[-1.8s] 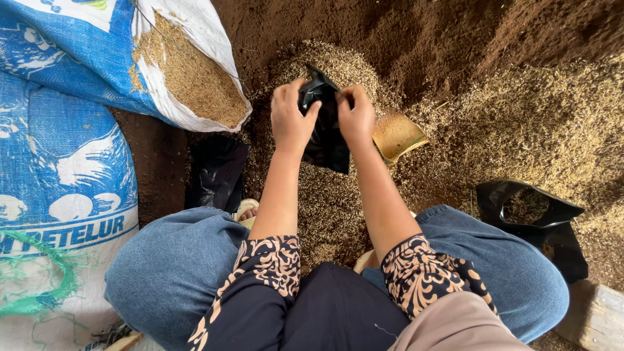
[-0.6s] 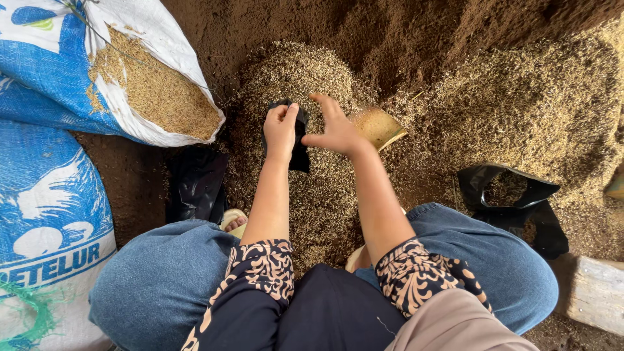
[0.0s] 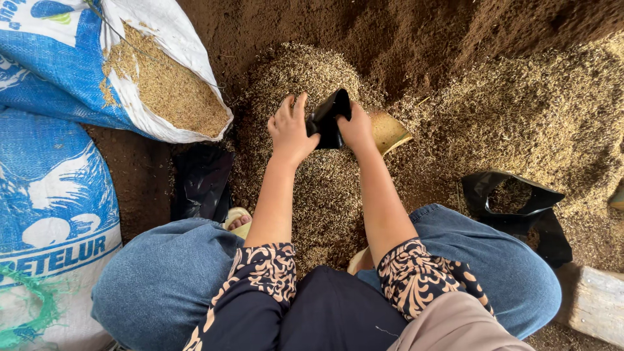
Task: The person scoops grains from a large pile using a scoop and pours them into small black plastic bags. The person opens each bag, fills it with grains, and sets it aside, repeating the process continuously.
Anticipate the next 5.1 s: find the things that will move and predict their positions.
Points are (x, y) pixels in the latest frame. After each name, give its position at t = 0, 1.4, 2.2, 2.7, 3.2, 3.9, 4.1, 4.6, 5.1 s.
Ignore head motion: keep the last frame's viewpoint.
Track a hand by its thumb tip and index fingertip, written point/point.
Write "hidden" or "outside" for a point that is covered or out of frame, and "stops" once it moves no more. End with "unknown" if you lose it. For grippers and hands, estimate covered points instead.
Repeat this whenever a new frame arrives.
small black plastic bag: (330, 120) (332, 115) (327, 85) (308, 89) (322, 93) (306, 103) (309, 107) (312, 120) (297, 113)
left hand: (314, 133)/(301, 98) (292, 106)/(280, 87) (311, 128)/(305, 128) (296, 117)/(291, 126) (291, 95)/(296, 119) (292, 114)/(285, 107) (297, 120)/(295, 114) (284, 122)/(274, 112) (275, 120)/(269, 110)
right hand: (339, 115)/(347, 100) (360, 105)/(353, 106) (323, 120)/(331, 128) (329, 123)/(332, 126) (341, 121)/(348, 122) (343, 128)/(342, 116) (320, 114)/(342, 85) (342, 117)/(345, 107) (304, 122)/(300, 120)

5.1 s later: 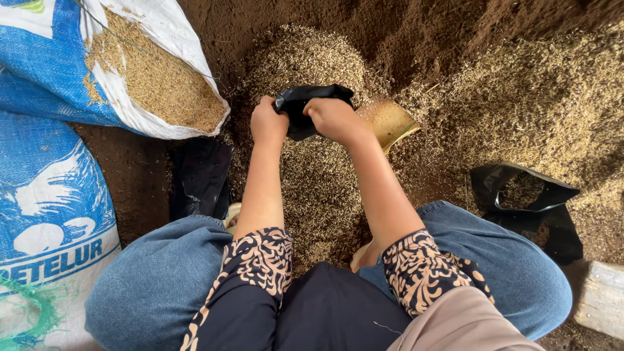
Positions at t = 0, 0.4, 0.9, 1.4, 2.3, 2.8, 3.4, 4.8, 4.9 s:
small black plastic bag: (305, 107) (311, 98) (297, 101) (299, 110) (304, 111) (304, 111) (304, 111) (327, 93) (328, 93)
yellow plastic scoop: (392, 124) (392, 124) (392, 124) (392, 124) (387, 126) (399, 159) (363, 165) (374, 121) (371, 122)
left hand: (282, 111)/(275, 101) (309, 100)/(303, 100) (286, 118)/(286, 114) (285, 127)/(285, 125) (276, 144)/(271, 140) (294, 170)/(272, 182) (317, 154)/(296, 166) (313, 99)/(308, 89) (318, 103)/(316, 96)
right hand: (312, 114)/(308, 112) (316, 105)/(307, 108) (321, 114)/(307, 114) (323, 128)/(317, 128) (390, 139)/(406, 136) (421, 170)/(431, 146) (364, 175)/(379, 158) (391, 120)/(393, 122) (387, 120)/(391, 122)

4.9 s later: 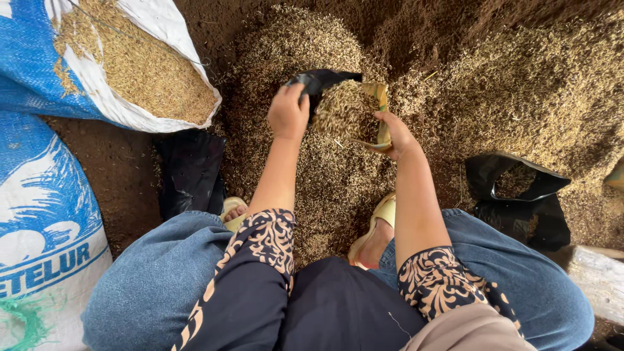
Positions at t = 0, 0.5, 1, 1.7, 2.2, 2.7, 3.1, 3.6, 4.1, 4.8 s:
small black plastic bag: (316, 86) (293, 96) (302, 98) (293, 102) (292, 97) (292, 89) (292, 89) (292, 89) (292, 89) (298, 91)
yellow plastic scoop: (361, 116) (321, 81) (368, 64) (381, 127) (381, 127) (375, 125) (396, 138) (358, 158) (370, 156) (371, 85)
left hand: (305, 95)/(303, 87) (285, 113)/(282, 101) (278, 116)/(276, 106) (266, 104)/(261, 107) (251, 85)/(248, 85) (240, 136)/(228, 137) (280, 171)/(253, 180) (311, 155)/(288, 173) (361, 147)/(338, 140) (286, 100)/(255, 85)
right hand: (377, 114)/(381, 115) (308, 95)/(351, 70) (363, 80)/(406, 53) (316, 84)/(324, 82) (329, 79)/(336, 79) (385, 137)/(398, 145) (422, 136)/(422, 122) (369, 163)/(373, 150) (376, 151)/(368, 163) (395, 74)/(396, 80)

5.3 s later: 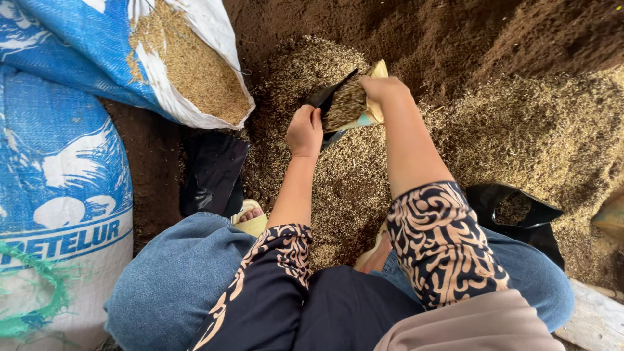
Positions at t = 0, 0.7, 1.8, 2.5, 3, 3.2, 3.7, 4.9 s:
small black plastic bag: (329, 105) (328, 117) (315, 125) (319, 147) (325, 136) (335, 128) (331, 147) (341, 146)
yellow plastic scoop: (365, 98) (404, 132) (388, 164) stops
left hand: (317, 109)/(313, 113) (308, 114)/(302, 120) (312, 170)/(301, 157) (316, 171)/(303, 169) (304, 131)/(302, 142) (310, 120)/(313, 135) (317, 126)/(312, 130) (306, 144)/(302, 145)
right hand: (363, 82)/(379, 94) (419, 125)/(419, 140) (325, 160)/(327, 162) (340, 150)/(344, 151) (361, 130)/(361, 136) (369, 129)/(368, 139) (323, 151)/(333, 146) (336, 139)/(340, 148)

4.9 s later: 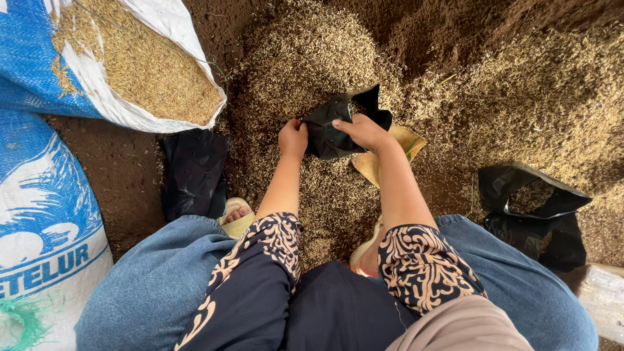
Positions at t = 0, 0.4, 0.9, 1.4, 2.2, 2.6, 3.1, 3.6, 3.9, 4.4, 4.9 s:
small black plastic bag: (344, 124) (351, 125) (333, 131) (334, 124) (341, 123) (342, 120) (352, 130) (343, 135) (341, 131) (335, 131) (338, 135)
left hand: (303, 126)/(299, 125) (349, 100)/(328, 115) (300, 129)/(298, 132) (323, 119)/(307, 124) (323, 124)/(313, 134) (324, 124)/(315, 135) (361, 105)/(347, 81) (334, 98)/(326, 101) (324, 162)/(325, 165) (321, 126)/(293, 109) (319, 121)/(309, 133)
right hand: (334, 123)/(341, 130) (368, 107)/(395, 85) (371, 115)/(374, 120) (346, 115)/(339, 112) (317, 118)/(312, 129) (319, 140)/(318, 143) (374, 115)/(394, 116) (370, 145)/(371, 144) (360, 101)/(357, 95) (356, 116)/(377, 107) (368, 110)/(367, 103)

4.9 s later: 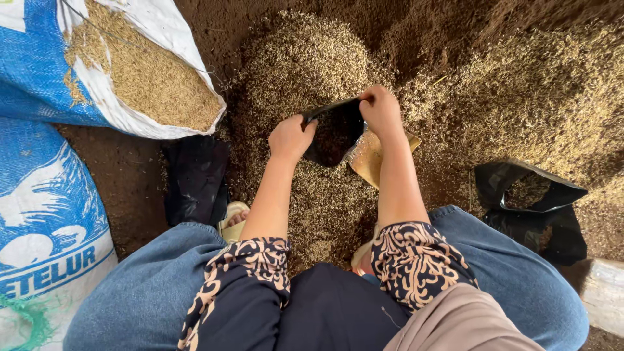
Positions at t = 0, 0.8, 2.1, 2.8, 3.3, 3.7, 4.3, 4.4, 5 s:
small black plastic bag: (334, 132) (340, 124) (337, 123) (339, 121) (339, 125) (343, 120) (341, 125) stops
left hand: (315, 119)/(306, 131) (327, 112)/(323, 124) (300, 133)/(301, 139) (312, 137)/(308, 130) (302, 150)/(304, 132) (332, 125)/(309, 142) (321, 130)/(317, 140) (318, 129)/(314, 132) (319, 105)/(311, 110)
right hand: (362, 106)/(360, 101) (330, 114)/(321, 115) (333, 100)/(307, 114) (330, 120)/(330, 118) (345, 114)/(340, 115) (327, 130)/(321, 134) (319, 134)/(314, 138) (320, 132)/(315, 134) (304, 118)/(298, 124)

